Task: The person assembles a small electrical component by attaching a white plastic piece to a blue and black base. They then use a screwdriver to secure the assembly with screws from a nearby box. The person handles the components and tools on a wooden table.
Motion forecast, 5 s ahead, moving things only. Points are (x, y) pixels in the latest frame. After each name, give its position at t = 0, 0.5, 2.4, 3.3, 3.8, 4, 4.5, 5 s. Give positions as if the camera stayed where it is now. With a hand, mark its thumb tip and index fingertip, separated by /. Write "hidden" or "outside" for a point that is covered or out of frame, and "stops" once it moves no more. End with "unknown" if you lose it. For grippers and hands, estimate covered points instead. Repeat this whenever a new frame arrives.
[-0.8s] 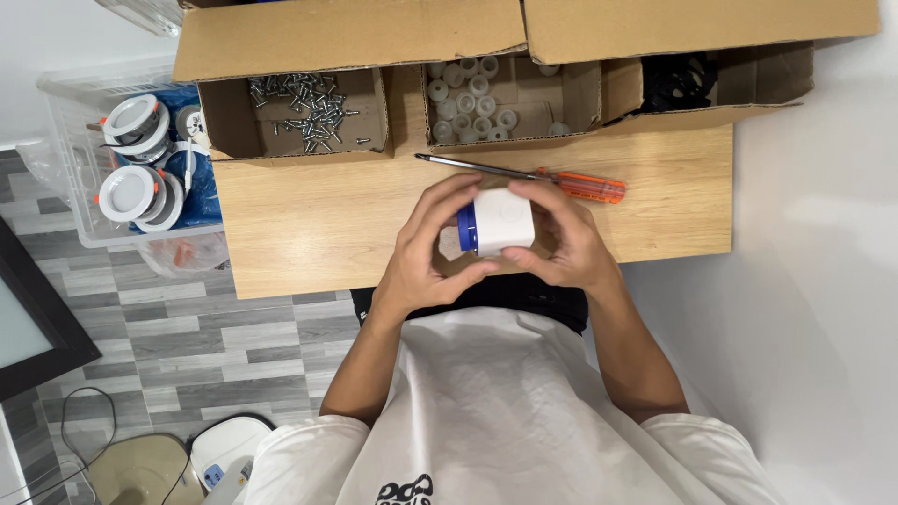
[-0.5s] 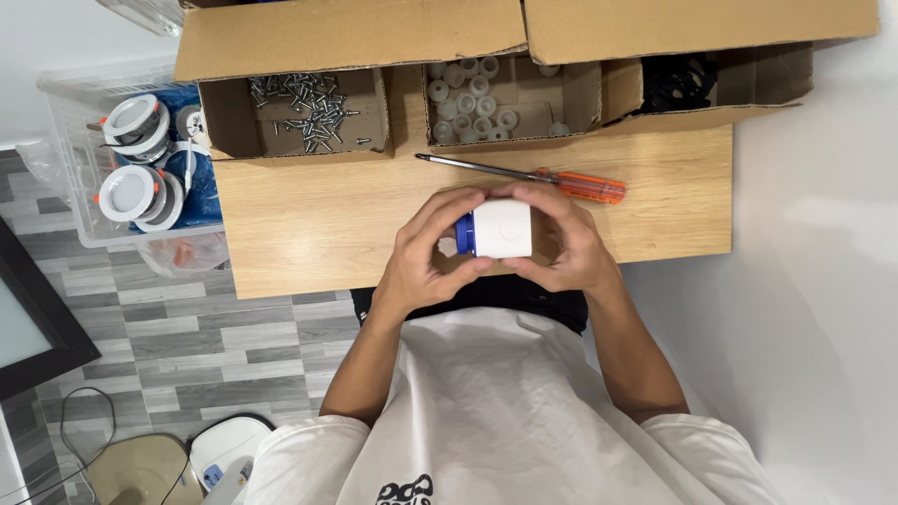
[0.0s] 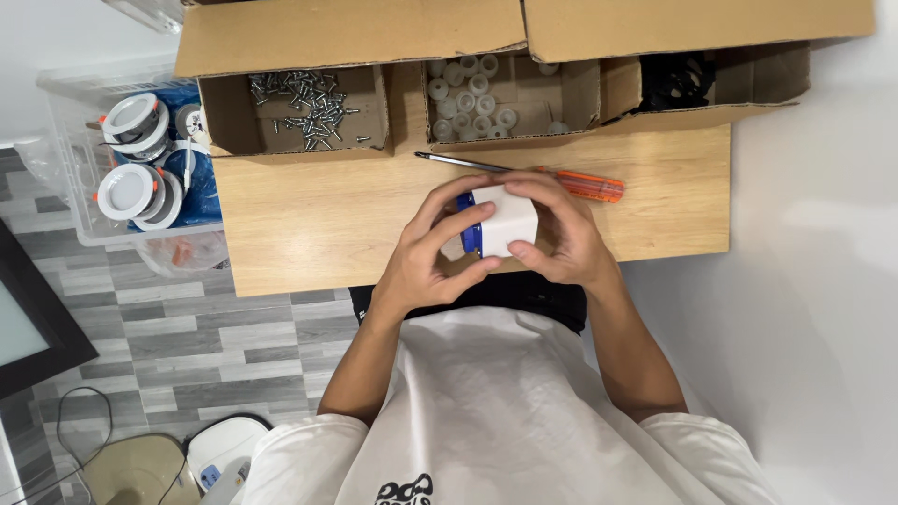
white and blue socket assembly: (498, 222) (395, 249) hidden hidden hidden hidden hidden hidden
blue and black socket base: hidden hidden hidden hidden outside (406, 188) (501, 249) (505, 244)
left hand: (501, 261)/(497, 204) (411, 279)/(393, 237) unknown
right hand: (506, 248)/(506, 183) (512, 258)/(513, 201) (474, 250)/(465, 227) (481, 250)/(474, 225) (492, 244)/(485, 221) (546, 210)/(538, 198) (706, 65)/(704, 93) (674, 50)/(702, 34)

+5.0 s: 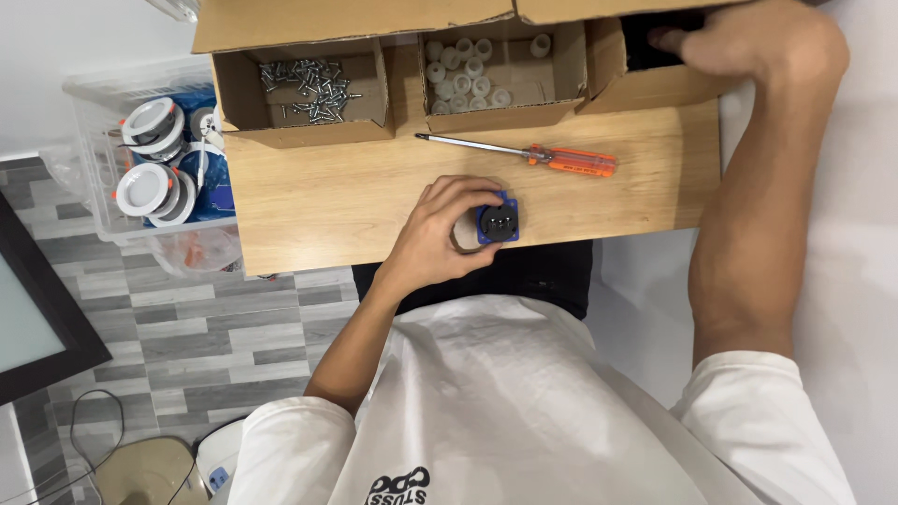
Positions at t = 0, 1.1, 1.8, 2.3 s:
black square gasket: hidden (694, 119) (498, 218) (495, 213)
left hand: (499, 244)/(501, 203) (481, 220)/(472, 195) (482, 222)/(494, 224) (477, 221)/(485, 222)
right hand: (655, 33)/(682, 19) (719, 126)/(744, 111) (520, 220)/(517, 214) (511, 224)/(505, 214)

